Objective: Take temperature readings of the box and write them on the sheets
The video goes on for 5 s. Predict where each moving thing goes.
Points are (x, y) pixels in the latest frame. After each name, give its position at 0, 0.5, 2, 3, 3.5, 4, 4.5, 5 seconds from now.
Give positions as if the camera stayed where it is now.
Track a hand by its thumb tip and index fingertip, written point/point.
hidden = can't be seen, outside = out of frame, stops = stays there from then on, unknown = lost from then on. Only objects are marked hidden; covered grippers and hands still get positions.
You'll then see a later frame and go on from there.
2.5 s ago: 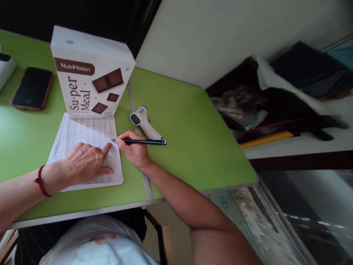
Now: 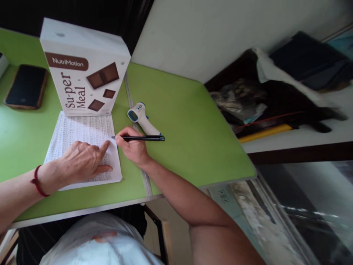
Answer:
white NutriMotion Super Meal box: (85, 71) (85, 71) (85, 71) (85, 71) (87, 76) (100, 83) stops
black pen: (138, 138) (141, 138) (138, 138) (110, 147) (91, 152) stops
white and blue infrared thermometer: (143, 120) (143, 120) (143, 120) (143, 120) (143, 120) (148, 112) (123, 132) (120, 133)
left hand: (109, 166)/(106, 143) (109, 166)/(107, 144) (109, 166)/(107, 143) (44, 80)/(30, 75) (76, 108)/(65, 84) (80, 110)/(74, 91) (84, 111)/(78, 96) (87, 116)/(83, 101)
right hand: (117, 136)/(119, 141) (119, 135)/(121, 140) (118, 135)/(120, 140) (119, 138)/(112, 137) (120, 134)/(118, 129) (140, 118)/(143, 113) (118, 139)/(116, 142) (115, 140)/(115, 143)

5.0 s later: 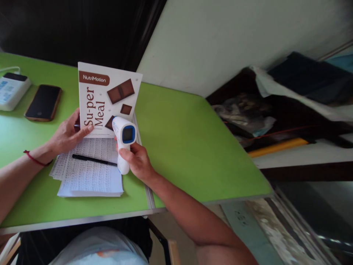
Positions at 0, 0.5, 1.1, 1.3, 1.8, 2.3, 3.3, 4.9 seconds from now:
white NutriMotion Super Meal box: (107, 101) (108, 100) (108, 99) (108, 100) (108, 99) (107, 99) (98, 96) (97, 93)
black pen: (97, 160) (97, 160) (97, 160) (97, 160) (97, 160) (97, 160) (97, 160) (144, 150)
white and blue infrared thermometer: (124, 144) (121, 145) (122, 145) (121, 145) (120, 146) (121, 146) (141, 135) (141, 135)
left hand: (95, 127)/(92, 114) (96, 128)/(93, 112) (95, 129)/(93, 112) (95, 128)/(93, 111) (96, 129)/(94, 113) (96, 128)/(92, 114) (89, 123)/(80, 100) (112, 164)/(100, 158)
right hand: (119, 149)/(120, 153) (115, 153)/(115, 154) (115, 152)/(115, 153) (114, 152)/(115, 153) (114, 155)/(114, 152) (115, 155)/(115, 153) (121, 151)/(121, 148) (124, 146)/(126, 152)

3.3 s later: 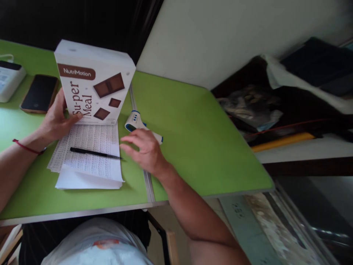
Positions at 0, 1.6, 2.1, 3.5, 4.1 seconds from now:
black pen: (96, 153) (145, 142) stops
left hand: (86, 115)/(76, 91) (110, 157)/(99, 152) (106, 150)/(104, 141) (109, 169)/(109, 157) (109, 169)/(109, 156)

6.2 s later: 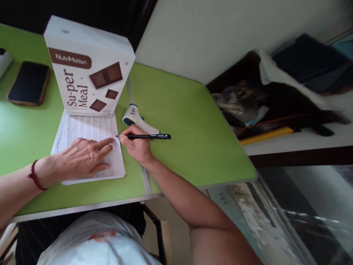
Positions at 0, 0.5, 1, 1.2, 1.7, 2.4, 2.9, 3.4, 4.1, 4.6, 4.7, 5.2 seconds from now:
white NutriMotion Super Meal box: (89, 71) (89, 71) (89, 73) (90, 73) (100, 82) stops
black pen: (143, 136) (154, 136) (100, 152) (94, 159) stops
white and blue infrared thermometer: (139, 121) (139, 121) (139, 121) (139, 121) (139, 121) (121, 136) (120, 136) (118, 137) (117, 137) (124, 136) (126, 135) (149, 110)
left hand: (107, 164)/(106, 152) (108, 161)/(107, 153) (80, 104)/(68, 78) (84, 106)/(67, 82) (88, 110)/(81, 99) (88, 115)/(79, 99) (89, 116)/(80, 101) (89, 117)/(81, 101) (89, 116)/(81, 102) (89, 117)/(80, 101) (89, 117)/(81, 101) (89, 117)/(82, 104)
right hand: (122, 134)/(124, 139) (127, 131)/(129, 132) (110, 153)/(106, 149) (109, 157)/(107, 154) (130, 126)/(133, 121) (113, 149)/(114, 142) (111, 143)/(110, 141) (109, 144)/(109, 141) (106, 147)/(109, 142) (112, 147)/(114, 142) (113, 147)/(115, 142) (139, 119)/(142, 113)

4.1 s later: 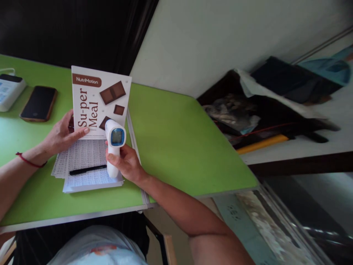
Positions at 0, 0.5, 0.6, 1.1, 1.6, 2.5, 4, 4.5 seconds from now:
white NutriMotion Super Meal box: (100, 103) (100, 103) (100, 103) (100, 103) (90, 86) (95, 95) stops
black pen: (94, 169) (94, 169) (94, 169) (94, 169) (94, 169) (154, 127) (136, 149) (137, 150)
white and blue infrared thermometer: (114, 146) (120, 146) (121, 145) (143, 123) (136, 132) stops
left hand: (91, 129)/(84, 117) (90, 130)/(84, 116) (90, 130)/(84, 116) (90, 130)/(85, 119) (87, 120)/(78, 107) (102, 152)/(102, 146) (108, 167)/(108, 154) (109, 166)/(108, 155)
right hand: (105, 156)/(108, 151) (110, 156)/(113, 151) (111, 156)/(114, 152) (135, 131)/(138, 125) (133, 139)/(137, 131) (130, 141)/(132, 140) (117, 148)/(120, 153) (117, 148)/(121, 152)

